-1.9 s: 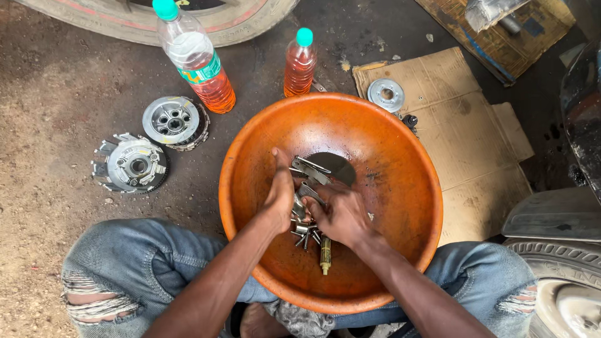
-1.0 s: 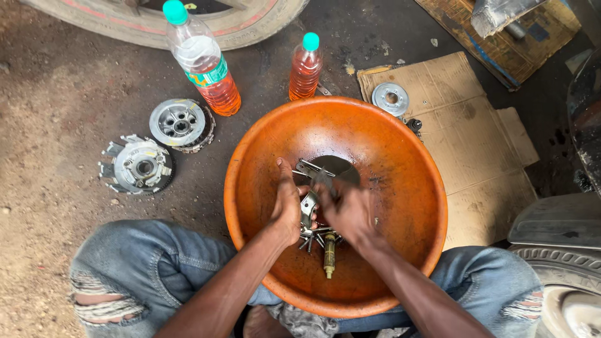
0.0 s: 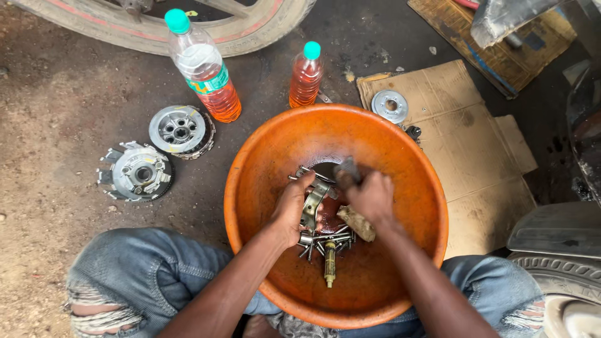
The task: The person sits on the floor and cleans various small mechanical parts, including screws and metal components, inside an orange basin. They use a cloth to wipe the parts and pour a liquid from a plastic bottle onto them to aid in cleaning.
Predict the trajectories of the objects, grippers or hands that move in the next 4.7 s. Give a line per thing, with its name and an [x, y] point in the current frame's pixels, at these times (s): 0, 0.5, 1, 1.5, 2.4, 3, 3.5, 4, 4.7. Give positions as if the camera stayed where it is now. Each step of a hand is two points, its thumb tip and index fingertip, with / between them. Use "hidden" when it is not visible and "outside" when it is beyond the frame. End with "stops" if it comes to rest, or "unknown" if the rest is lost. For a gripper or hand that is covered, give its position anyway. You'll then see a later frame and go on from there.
bent metal bracket with holes: [314, 203] [312, 184] [323, 187] [321, 189] [329, 189] [319, 189] [306, 185] [301, 182] [308, 166]
small grey scrubbing brush: [347, 173] [338, 190] [320, 199] [327, 197] [313, 192] [320, 195] [342, 180] [346, 177] [362, 172]
left hand: [308, 169]/[323, 194] [273, 153]/[319, 176] [266, 158]/[324, 178] [270, 155]/[319, 180] [270, 165]/[301, 172] [270, 158]/[307, 178] [292, 162]/[306, 171] [295, 168]/[304, 169] [317, 176]/[320, 167]
right hand: [344, 174]/[349, 176] [329, 197]/[330, 191] [315, 212]/[321, 205] [326, 208]/[327, 196] [311, 198]/[312, 179] [320, 208]/[323, 185] [339, 187]/[346, 175] [340, 187]/[355, 173] [357, 175]/[367, 164]

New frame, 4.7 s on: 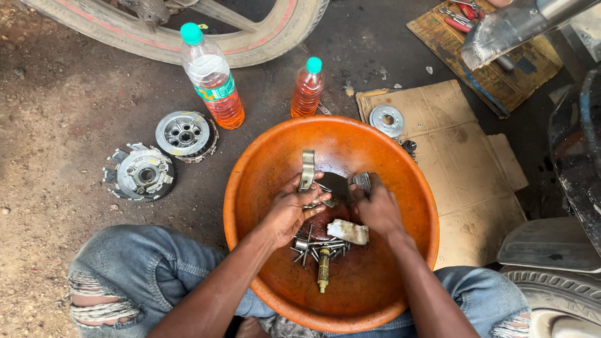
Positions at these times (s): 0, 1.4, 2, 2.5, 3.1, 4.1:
bent metal bracket with holes: [308, 175] [310, 193] stops
small grey scrubbing brush: [360, 183] [318, 194] [313, 205] [315, 206] [317, 204] [319, 201]
left hand: [317, 185]/[320, 176] [301, 169]/[309, 184] [304, 174]/[311, 177] [308, 173]/[315, 174] [302, 170]/[308, 170] [301, 174]/[315, 177]
right hand: [356, 186]/[366, 176] [311, 208]/[318, 192] [319, 214]/[318, 196] [320, 214]/[319, 196] [316, 217]/[316, 198] [316, 210]/[318, 192]

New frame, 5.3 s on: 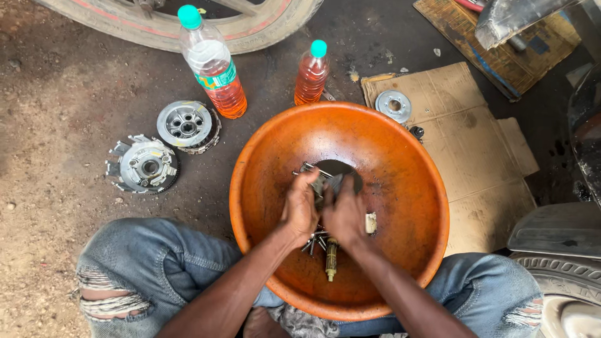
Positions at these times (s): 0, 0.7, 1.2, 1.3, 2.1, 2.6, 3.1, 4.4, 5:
bent metal bracket with holes: [317, 189] [319, 189] [320, 189] [314, 187] [309, 180] [309, 183] [306, 184] [313, 180] [303, 193]
small grey scrubbing brush: [338, 185] [333, 187] [335, 186] [328, 200] [360, 173] [328, 193] [323, 198] [332, 191] [347, 166]
left hand: [311, 173]/[325, 173] [314, 174]/[319, 174] [311, 173]/[328, 174] [307, 169]/[325, 173] [281, 154]/[322, 166] [297, 160]/[324, 178] [298, 162]/[323, 181] [295, 164]/[322, 156] [300, 165]/[312, 176]
right hand: [326, 193]/[335, 188] [328, 192]/[337, 188] [327, 190]/[339, 184] [325, 198]/[338, 187] [357, 174]/[370, 166] [336, 220]/[315, 198] [338, 217]/[316, 199] [318, 202]/[325, 193] [346, 169]/[355, 167]

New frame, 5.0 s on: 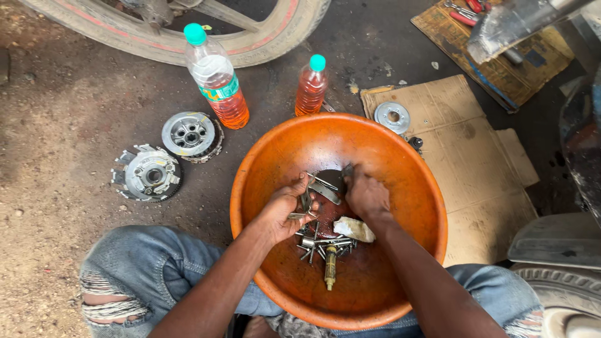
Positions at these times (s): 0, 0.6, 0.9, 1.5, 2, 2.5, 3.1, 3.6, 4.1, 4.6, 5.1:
bent metal bracket with holes: [305, 200] [305, 199] [303, 202] [303, 208] [303, 209] [311, 215] [312, 216] [310, 213] [307, 215] [308, 215] [312, 212]
small grey scrubbing brush: [348, 174] [325, 199] [311, 202] [318, 196] [312, 205] [320, 203] [324, 199] [325, 198] [324, 204] [323, 200] [348, 195]
left hand: [302, 173]/[314, 183] [300, 174]/[316, 175] [304, 187]/[317, 181] [299, 185]/[310, 186] [300, 190]/[308, 192] [301, 177]/[329, 190] [304, 172]/[323, 200] [304, 179]/[323, 203] [303, 175]/[320, 205] [301, 171]/[317, 205] [319, 197]/[323, 204]
right hand: [348, 176]/[356, 175] [311, 205]/[319, 191] [303, 208]/[304, 193] [323, 209]/[324, 200] [311, 211]/[313, 207] [324, 219]/[322, 199] [328, 208]/[334, 210] [335, 214]/[329, 204] [331, 220]/[329, 212] [331, 213]/[329, 209] [358, 205]/[358, 197]

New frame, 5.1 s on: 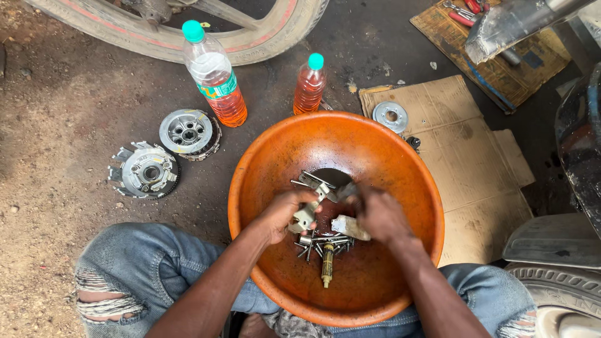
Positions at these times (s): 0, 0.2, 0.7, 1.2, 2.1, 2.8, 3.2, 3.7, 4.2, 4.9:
bent metal bracket with holes: [309, 208] [314, 205] [308, 199] [300, 189] [294, 187] [306, 200] [307, 217] [309, 211] [295, 184] [291, 193]
small grey scrubbing brush: [346, 192] [355, 190] [338, 175] [338, 175] [345, 168] [332, 191] [323, 194] [338, 196] [344, 202] [343, 191]
left hand: [316, 194]/[320, 200] [314, 197]/[316, 192] [317, 197]/[320, 193] [300, 176]/[310, 175] [298, 196]/[301, 174] [287, 166]/[317, 185] [296, 163]/[324, 198] [296, 164]/[324, 202] [299, 179]/[304, 174] [299, 162]/[304, 180]
right hand: [355, 202]/[356, 193] [363, 195]/[367, 183] [355, 207]/[365, 192] [340, 217]/[348, 208] [342, 177]/[347, 166] [338, 206]/[328, 183] [336, 204]/[319, 188] [348, 205]/[334, 185] [354, 205]/[350, 192] [336, 69]/[305, 86]

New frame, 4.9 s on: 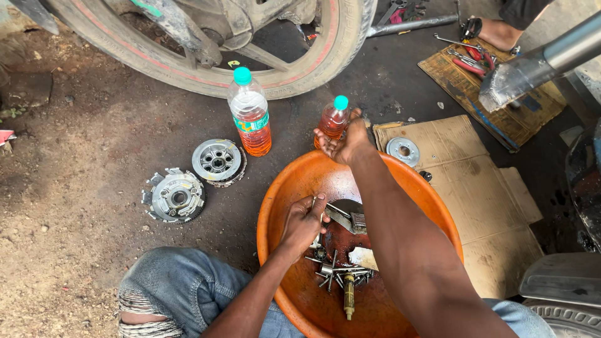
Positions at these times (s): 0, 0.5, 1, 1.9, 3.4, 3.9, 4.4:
bent metal bracket with holes: [316, 223] [328, 228] [338, 243] [348, 237] [346, 222] stops
small unlabelled bottle of orange liquid: [333, 123] [374, 152] [420, 206] [424, 210] [437, 215] [437, 213] [442, 212]
left hand: [324, 194]/[327, 211] [329, 210]/[337, 211] [342, 225]/[349, 225] [342, 224]/[346, 220] [324, 218]/[325, 211] [318, 208]/[316, 210] [325, 210]/[323, 207]
right hand: [359, 109]/[328, 122] [374, 155]/[369, 153] [394, 212]/[415, 188] [392, 219]/[410, 195] [405, 222]/[425, 194] stops

